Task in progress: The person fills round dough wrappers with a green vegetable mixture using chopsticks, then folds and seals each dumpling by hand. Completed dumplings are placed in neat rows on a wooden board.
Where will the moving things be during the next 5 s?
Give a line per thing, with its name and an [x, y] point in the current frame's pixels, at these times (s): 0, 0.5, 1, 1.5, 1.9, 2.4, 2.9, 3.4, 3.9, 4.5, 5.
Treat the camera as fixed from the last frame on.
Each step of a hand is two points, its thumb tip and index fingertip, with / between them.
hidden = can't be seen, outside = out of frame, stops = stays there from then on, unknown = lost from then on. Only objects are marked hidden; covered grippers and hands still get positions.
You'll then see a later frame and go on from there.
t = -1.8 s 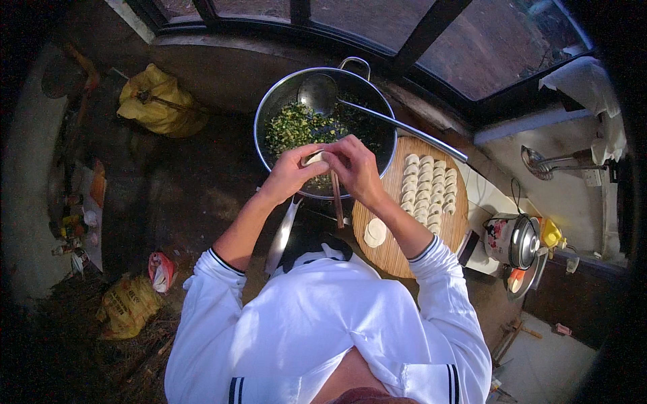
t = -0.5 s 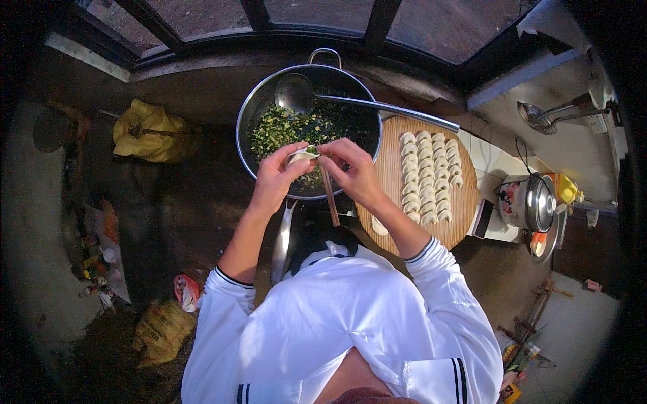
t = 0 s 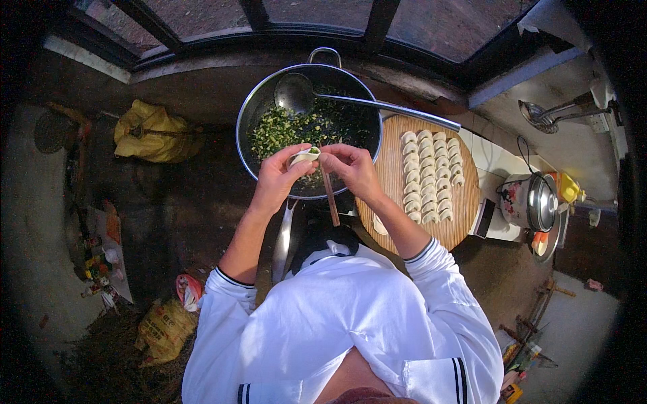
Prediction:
crescent dumpling with green filling: [305, 156] [308, 156] [307, 159] [309, 161] [308, 163] [312, 165] [311, 165] [310, 167] [312, 164] [319, 164] [322, 170]
left hand: [307, 161]/[309, 146] [310, 162]/[312, 147] [311, 164]/[314, 150] [313, 165]/[316, 151] [316, 168]/[317, 153] [317, 170]/[319, 152] [322, 170]/[318, 148] [325, 173]/[320, 143] [324, 171]/[325, 155] [328, 174]/[327, 156] [328, 180]/[331, 170]
right hand: [323, 156]/[322, 154] [329, 155]/[327, 146] [324, 159]/[324, 154] [328, 160]/[327, 153] [324, 165]/[323, 155] [327, 164]/[327, 155] [328, 165]/[327, 153] [326, 167]/[322, 158] [328, 171]/[324, 160] stops

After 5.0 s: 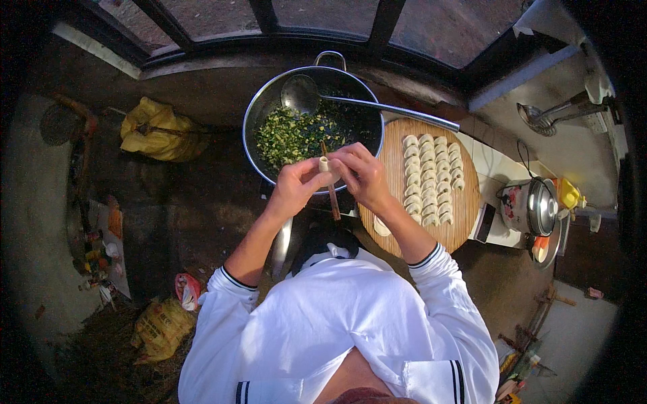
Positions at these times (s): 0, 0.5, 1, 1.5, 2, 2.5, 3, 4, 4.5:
crescent dumpling with green filling: [325, 166] [327, 174] [327, 181] [329, 181] [330, 183] [333, 180] [337, 179] [369, 183] [399, 190]
left hand: [330, 175]/[333, 167] [328, 179]/[329, 173] [328, 183]/[327, 179] [329, 184]/[329, 180] [333, 183]/[332, 180] [335, 180]/[335, 175] [340, 180]/[339, 172] [371, 190]/[372, 177] [400, 198]/[401, 187]
right hand: [333, 166]/[332, 158] [331, 165]/[331, 160] [332, 166]/[331, 162] [337, 168]/[336, 165] [340, 171]/[342, 168] [346, 176]/[347, 172] [350, 176]/[350, 175] [385, 190]/[384, 192] [414, 202]/[412, 204]

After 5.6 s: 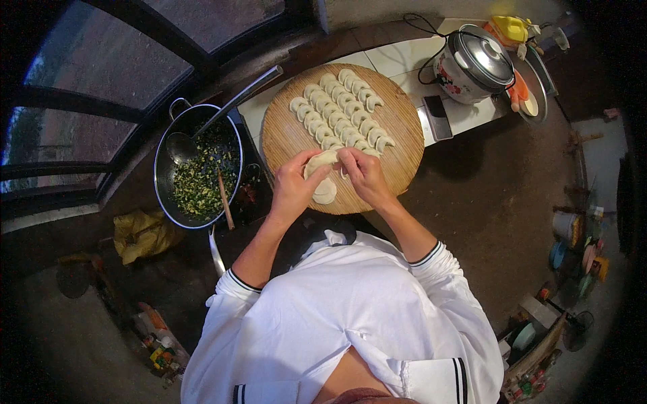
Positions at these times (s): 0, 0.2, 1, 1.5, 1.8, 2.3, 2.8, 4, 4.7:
crescent dumpling with green filling: [321, 160] [327, 157] [340, 161] [349, 154] [380, 122] [378, 114] stops
round dough wrapper: [325, 189] [325, 189] [325, 189] [325, 189] [326, 189] [322, 190] [321, 190] [318, 191] [201, 234]
left hand: [326, 169]/[320, 155] [330, 167]/[324, 152] [343, 167]/[342, 155] [340, 172]/[340, 149] [326, 185]/[325, 166] [319, 196]/[317, 179] [324, 199]/[322, 184] [311, 203]/[302, 188] [179, 238]/[183, 230]
right hand: [340, 156]/[339, 163] [343, 157]/[342, 165] [339, 172]/[341, 151] [349, 160]/[348, 147] [385, 127]/[382, 116] [386, 116]/[379, 108] [387, 112]/[381, 102] [320, 193]/[319, 186] [277, 177]/[261, 162]

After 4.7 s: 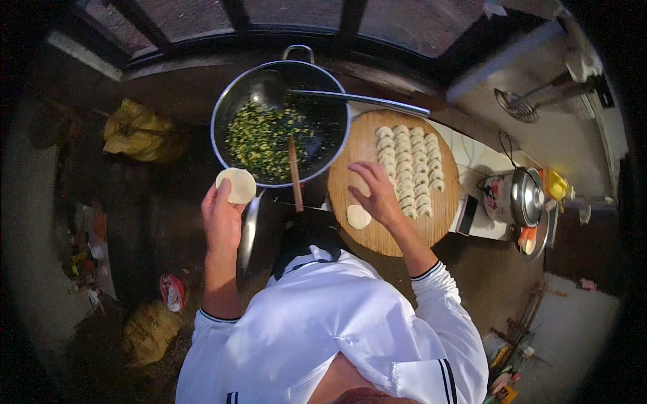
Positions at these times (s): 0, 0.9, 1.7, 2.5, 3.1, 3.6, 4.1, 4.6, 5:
round dough wrapper: [236, 186] [217, 177] [220, 163] [257, 130] [263, 134] [260, 142] [260, 147] [260, 149] [260, 153]
pair of wooden chopsticks: [294, 173] [310, 114] [304, 124] [288, 147] [295, 157] [322, 137] [326, 129] [317, 135] [319, 142]
left hand: [224, 180]/[230, 173] [213, 175]/[221, 169] [217, 161]/[224, 155] [246, 125]/[257, 120] [248, 129]/[268, 122] [247, 127]/[272, 126] [249, 130]/[274, 133] [249, 130]/[274, 135] [249, 133]/[274, 139]
right hand: [352, 187]/[351, 167] [312, 107]/[309, 109] [308, 114]/[303, 118] [296, 157]/[293, 150] [304, 168]/[298, 160] [346, 118]/[336, 124] [351, 115]/[340, 119] [344, 119]/[335, 125] [342, 126]/[334, 130]

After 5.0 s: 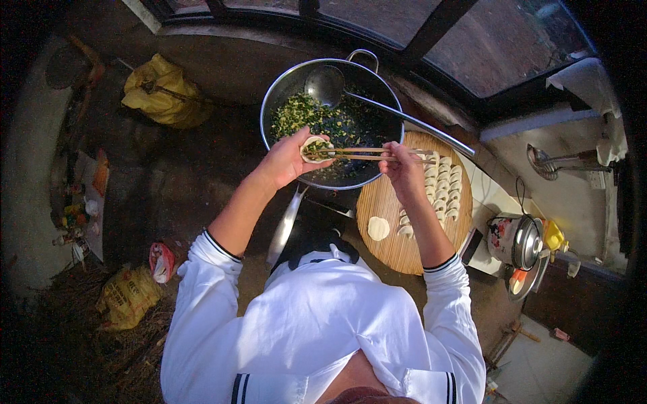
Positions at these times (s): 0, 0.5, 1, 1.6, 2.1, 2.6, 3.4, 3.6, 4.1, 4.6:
round dough wrapper: [316, 149] [252, 130] [273, 141] [323, 158] [328, 158] [331, 155] [333, 145] [333, 147] [335, 150] [336, 153]
pair of wooden chopsticks: [371, 154] [353, 165] [338, 176] [334, 187] stops
left hand: [303, 125]/[324, 137] [235, 111]/[259, 115] [255, 120]/[280, 128] [311, 134]/[334, 145] [343, 168]/[348, 149] [342, 162]/[348, 149] [335, 155]/[341, 138] [337, 157]/[342, 139] [339, 158]/[342, 141] [341, 163]/[345, 147]
right hand: [396, 143]/[386, 145] [350, 177]/[349, 165] [336, 193]/[334, 177] [333, 177]/[331, 167] [344, 160]/[346, 153] [344, 156]/[346, 148] [349, 156]/[346, 150] [351, 156]/[352, 146] [350, 160]/[353, 148] [351, 159]/[353, 153]

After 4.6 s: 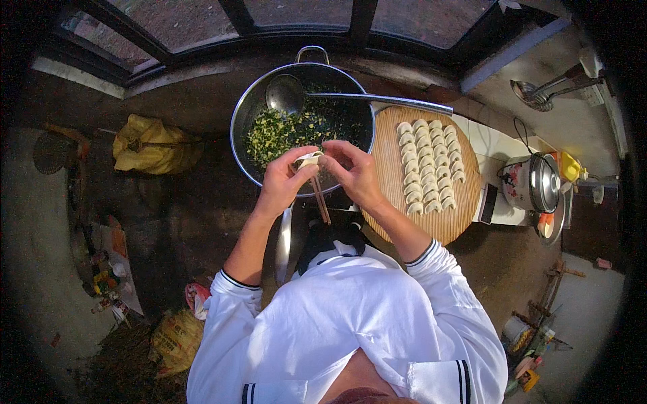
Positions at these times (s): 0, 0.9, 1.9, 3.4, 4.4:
right hand: [324, 160]/[325, 153] [328, 165]/[327, 155] [336, 150]/[335, 143] [326, 167]/[323, 157] [328, 166]/[325, 155]

